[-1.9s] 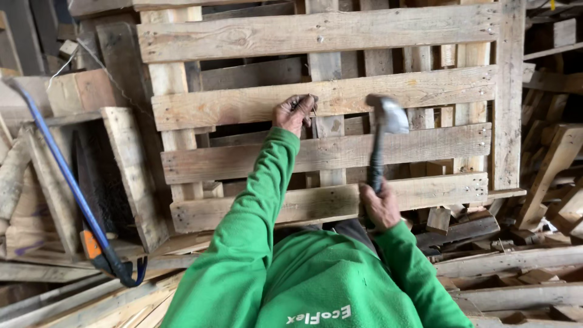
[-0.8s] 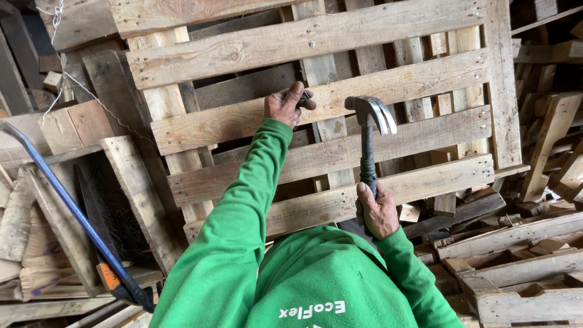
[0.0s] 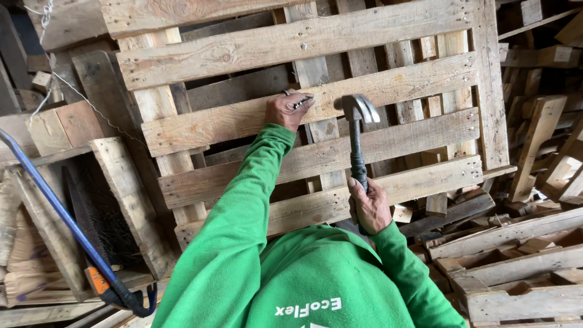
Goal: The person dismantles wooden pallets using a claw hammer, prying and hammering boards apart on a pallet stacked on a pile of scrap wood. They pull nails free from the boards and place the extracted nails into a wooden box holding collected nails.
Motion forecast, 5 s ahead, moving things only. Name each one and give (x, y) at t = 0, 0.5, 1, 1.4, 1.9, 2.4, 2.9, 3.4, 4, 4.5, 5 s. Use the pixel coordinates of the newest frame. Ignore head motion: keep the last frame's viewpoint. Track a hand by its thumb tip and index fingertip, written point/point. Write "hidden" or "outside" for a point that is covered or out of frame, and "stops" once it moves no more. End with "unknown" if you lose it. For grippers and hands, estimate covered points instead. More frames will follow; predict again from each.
claw hammer: (356, 148) (374, 127) (366, 110) (355, 133) (535, 191) (485, 105) (405, 143) (391, 171) (379, 185) (385, 189) (383, 184)
handful of nails: (302, 103) (304, 102) (272, 80) (265, 78) (266, 80) (262, 77) (245, 79) (307, 148) (297, 136) (301, 143) (317, 146)
left hand: (312, 102)/(309, 95) (315, 103)/(317, 93) (277, 69)/(276, 63) (270, 72)/(267, 75) (269, 71)/(270, 71) (268, 67)/(262, 66) (256, 68)/(259, 73) (322, 144)/(319, 142) (303, 137)/(304, 142) (314, 144)/(312, 140) (328, 143)/(325, 136)
right hand: (354, 182)/(353, 194) (368, 170)/(362, 182) (363, 157)/(362, 174) (339, 154)/(344, 169) (503, 170)/(457, 168) (576, 152)/(519, 143) (391, 179)/(389, 183) (384, 215)/(383, 217) (382, 214)/(379, 226) (380, 228)/(378, 226) (378, 226)/(375, 229)

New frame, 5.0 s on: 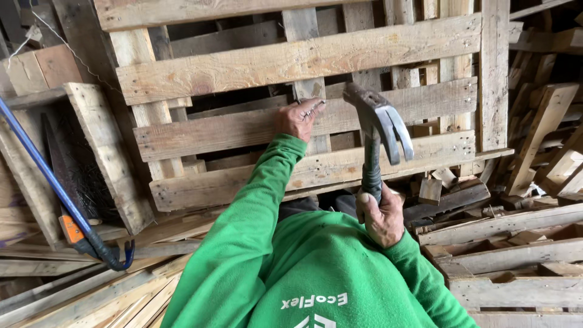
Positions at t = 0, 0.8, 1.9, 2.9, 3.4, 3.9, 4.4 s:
claw hammer: (373, 150) (376, 115) (370, 123) (429, 147) (350, 141) (347, 157) (342, 158)
handful of nails: (310, 110) (285, 92) (278, 88) (274, 87) (288, 107) (290, 113) (308, 160)
left hand: (322, 108)/(319, 100) (288, 86)/(290, 82) (279, 79)/(276, 72) (282, 79)/(280, 83) (274, 95)/(285, 93) (289, 102)/(292, 112) (296, 134)/(304, 152)
right hand: (363, 193)/(361, 197) (373, 158)/(367, 165) (376, 161)/(373, 169) (371, 156)/(369, 158) (352, 176)/(350, 180) (341, 189)/(343, 196) (321, 192)/(322, 187)

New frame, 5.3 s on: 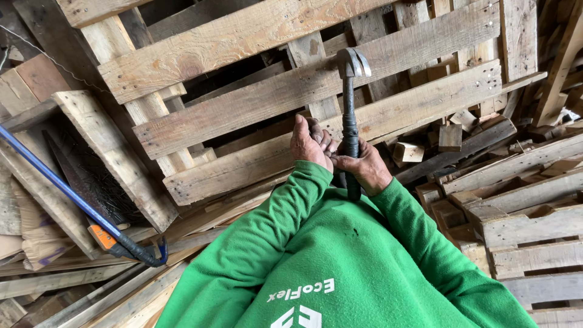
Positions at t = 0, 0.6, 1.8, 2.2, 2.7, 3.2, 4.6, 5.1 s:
claw hammer: (349, 111) (366, 109) (378, 126) (451, 98) (430, 84) (389, 102) (380, 120) (409, 153)
handful of nails: (317, 135) (323, 138) (321, 86) (321, 82) (290, 45) (287, 47) (267, 45) (292, 131)
left hand: (296, 114)/(313, 124) (318, 115)/(327, 127) (332, 86)/(331, 76) (331, 78)/(333, 65) (296, 40)/(294, 37) (294, 39)/(291, 34) (278, 33)/(276, 39) (287, 115)/(293, 126)
right hand: (336, 161)/(339, 149) (348, 159)/(353, 149) (369, 166)/(372, 169) (418, 165)/(403, 161) (409, 141)/(398, 164) (377, 143)/(375, 158) (376, 142)/(376, 154) (394, 188)/(385, 191)

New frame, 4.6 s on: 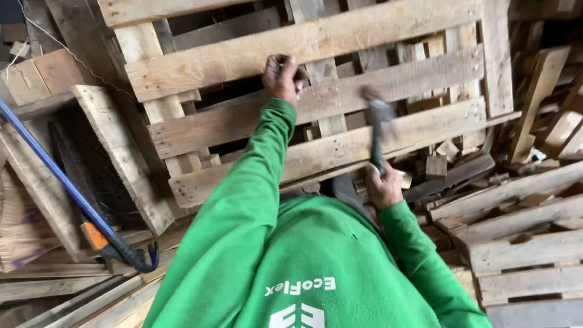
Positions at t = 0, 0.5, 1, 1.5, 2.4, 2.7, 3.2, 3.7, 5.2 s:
claw hammer: (377, 141) (403, 173) (383, 196) (395, 210) (517, 227) (367, 185) (414, 192) (403, 202) (365, 185)
handful of nails: (282, 66) (299, 144) (326, 149) (334, 156) (312, 126) (311, 126) (309, 122) (306, 122) (301, 142)
left hand: (293, 57)/(291, 62) (296, 129)/(301, 139) (339, 151)/(336, 143) (341, 157)/(343, 148) (319, 122)/(319, 127) (319, 121)/(319, 124) (315, 119)/(315, 117) (316, 118)/(313, 122) (299, 129)/(302, 137)
right hand: (373, 161)/(372, 172) (390, 204)/(380, 207) (371, 221)/(364, 222) (381, 237)/(371, 233) (493, 250)/(456, 222) (364, 205)/(362, 203) (380, 213)/(379, 202) (366, 219)/(368, 214) (365, 208)/(362, 217)

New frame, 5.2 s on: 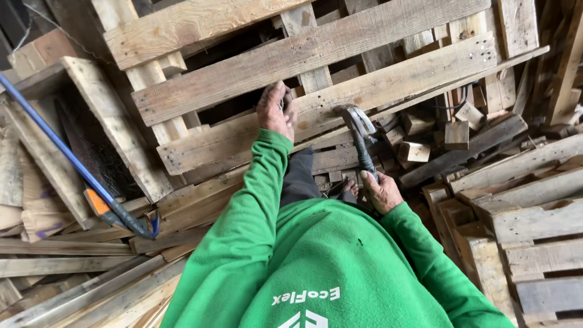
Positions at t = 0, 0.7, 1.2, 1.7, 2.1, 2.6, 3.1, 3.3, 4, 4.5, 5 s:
claw hammer: (362, 148) (362, 139) (362, 143) (349, 133) (542, 185) (515, 114) (377, 130) (356, 132) (355, 98) (259, 101) (97, 123)
handful of nails: (283, 100) (290, 104) (298, 109) (303, 112) (263, 82) (262, 82) (259, 79) (258, 79) (259, 66) (99, 123) hidden
left hand: (280, 85)/(284, 95) (304, 98)/(301, 102) (312, 104)/(306, 99) (316, 110)/(312, 104) (262, 73)/(269, 80) (264, 71)/(269, 80) (262, 68)/(267, 79) (260, 69)/(265, 76) (261, 57)/(261, 50) (94, 113)/(97, 120) (131, 136)/(126, 133)
right hand: (362, 172)/(361, 183) (365, 172)/(366, 178) (365, 174)/(366, 180) (358, 170)/(360, 173) (423, 174)/(402, 156) outside/(554, 171) outside/(537, 175) (361, 154)/(362, 163) (355, 121)/(360, 130) (286, 117)/(305, 111) (113, 137)/(111, 122)

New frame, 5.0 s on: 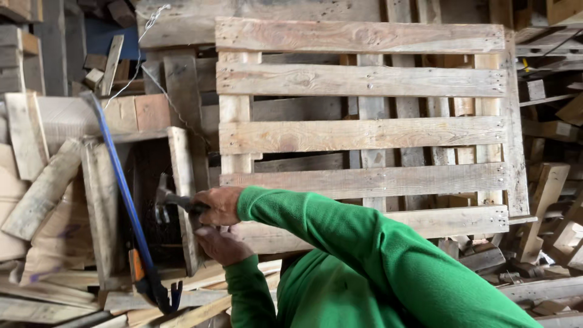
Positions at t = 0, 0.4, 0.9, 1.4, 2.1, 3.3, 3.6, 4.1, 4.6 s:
five-slat wooden pallet: (367, 134) (367, 134) (367, 134) (361, 131) (375, 132) (356, 144) (361, 140) (359, 145) (365, 139)
left hand: (209, 224)/(198, 215) (173, 197)/(164, 192) (463, 261)/(480, 253) outside (377, 143)/(374, 134) (336, 25)/(323, 30) (372, 66)/(368, 50) (366, 257)/(349, 210) (328, 260)/(331, 218)
right hand: (197, 223)/(192, 204) (344, 209)/(337, 207) (398, 212)/(394, 208) (397, 206)/(391, 203) (424, 162)/(420, 156) (411, 128)/(411, 122) (430, 126)/(431, 118) (434, 259)/(427, 265) (455, 234)/(444, 232)

